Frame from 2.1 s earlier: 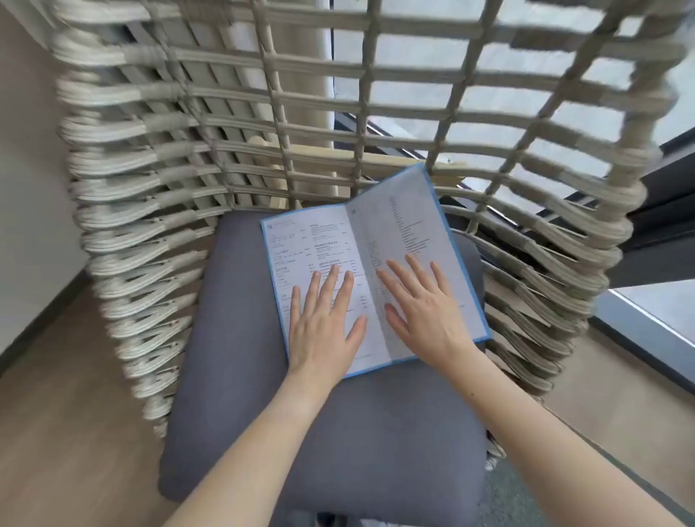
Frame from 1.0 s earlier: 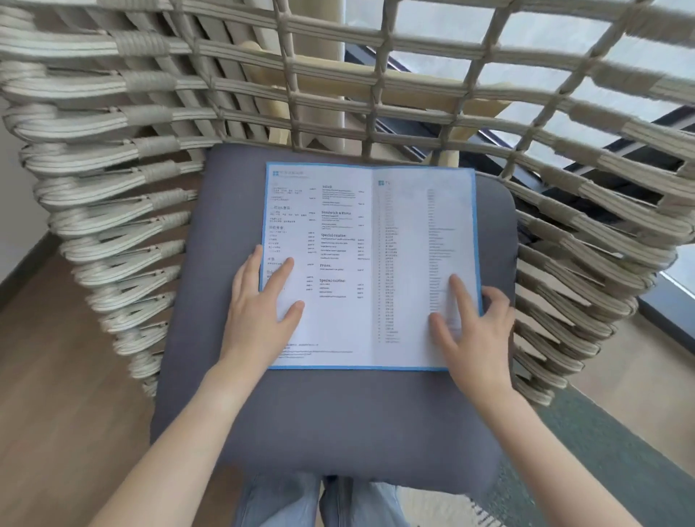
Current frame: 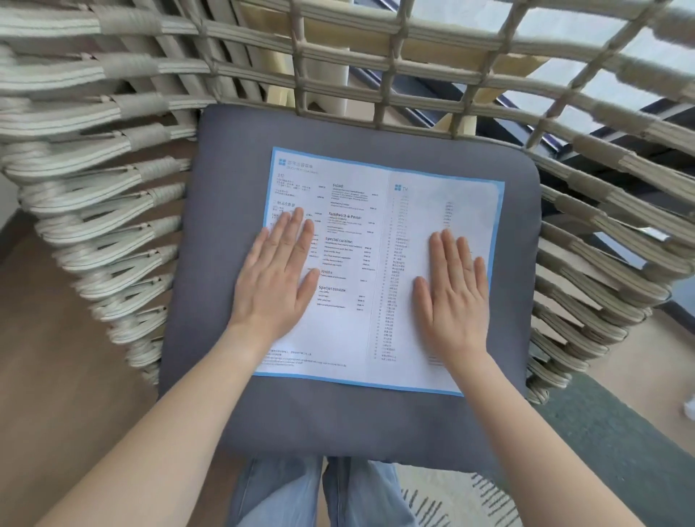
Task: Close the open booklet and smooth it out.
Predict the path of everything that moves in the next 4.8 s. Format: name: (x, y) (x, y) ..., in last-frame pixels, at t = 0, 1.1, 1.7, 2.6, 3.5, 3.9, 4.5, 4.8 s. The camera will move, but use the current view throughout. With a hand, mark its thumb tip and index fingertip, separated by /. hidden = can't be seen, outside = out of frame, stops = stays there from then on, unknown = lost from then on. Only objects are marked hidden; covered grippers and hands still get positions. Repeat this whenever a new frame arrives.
white booklet with blue border: (377, 272) (370, 288) (327, 242) (392, 260) (385, 253) (393, 284) (385, 284) (382, 283)
left hand: (313, 266)/(303, 221) (275, 302)/(267, 259) (238, 277)/(229, 221) (409, 311)/(423, 268) (408, 316)/(415, 276) (381, 252)/(380, 208) (364, 222)/(359, 180) (355, 223)/(353, 181)
right hand: (424, 276)/(440, 239) (419, 326)/(447, 284) (408, 325)/(444, 270) (440, 341)/(479, 288) (462, 317)/(477, 281) (445, 243)/(453, 201) (409, 220)/(425, 182) (414, 227)/(433, 187)

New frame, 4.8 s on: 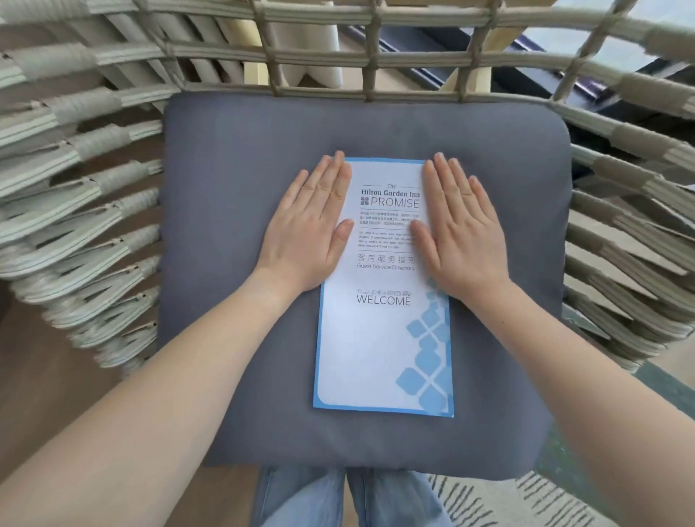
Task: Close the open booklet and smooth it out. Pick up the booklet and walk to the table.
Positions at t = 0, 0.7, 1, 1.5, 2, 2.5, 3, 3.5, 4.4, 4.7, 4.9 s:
white booklet with blue border: (383, 283) (398, 295) (393, 280) (388, 275) (388, 273) (388, 287) (389, 276) (389, 280) (380, 372) hidden hidden
left hand: (347, 216)/(341, 168) (349, 320)/(355, 267) (356, 326)/(349, 276) (334, 331)/(322, 280) (335, 329)/(324, 278) (337, 317)/(329, 264) (366, 285)/(355, 236) (348, 299)/(327, 244) (313, 445)/(312, 344) unknown
right hand: (417, 215)/(436, 165) (420, 287)/(441, 239) (386, 329)/(409, 284) (408, 344)/(427, 297) (405, 342)/(426, 294) (423, 328)/(446, 275) (394, 283)/(415, 236) (420, 300)/(443, 251) (456, 430)/(464, 355) unknown

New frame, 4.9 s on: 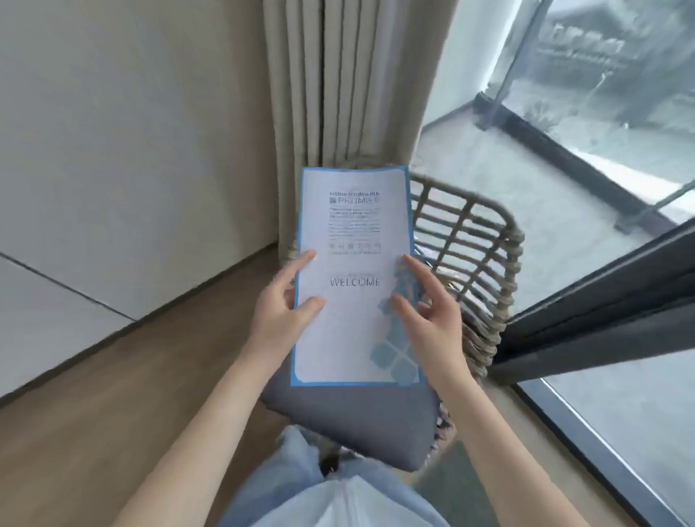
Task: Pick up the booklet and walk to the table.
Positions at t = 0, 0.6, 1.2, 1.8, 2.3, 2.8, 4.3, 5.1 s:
white booklet with blue border: (355, 273) outside hidden hidden hidden hidden hidden hidden
left hand: (320, 301)/(319, 254) outside unknown
right hand: (394, 300)/(401, 261) outside unknown

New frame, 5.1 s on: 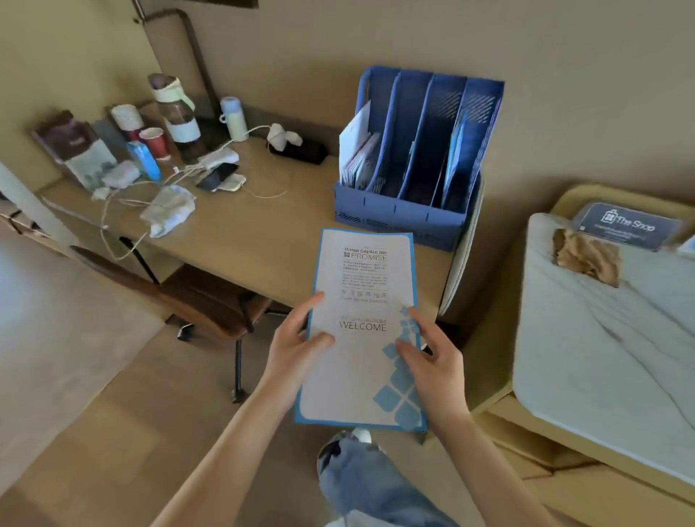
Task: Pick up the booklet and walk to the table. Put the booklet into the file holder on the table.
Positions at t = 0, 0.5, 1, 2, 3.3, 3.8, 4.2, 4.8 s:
white booklet with blue border: (364, 323) (355, 260) (375, 181) (380, 101) (388, 110) (391, 134) stops
left hand: (330, 342)/(326, 300) (332, 273)/(330, 249) (344, 188)/(350, 163) (363, 138)/(369, 105) (379, 144)/(382, 115) (388, 172)/(388, 140) (386, 180)/(389, 144) (388, 179)/(391, 145)
right hand: (402, 343)/(407, 313) (380, 278)/(385, 256) (397, 205)/(408, 181) (402, 192)/(416, 173) (396, 196)/(404, 174) stops

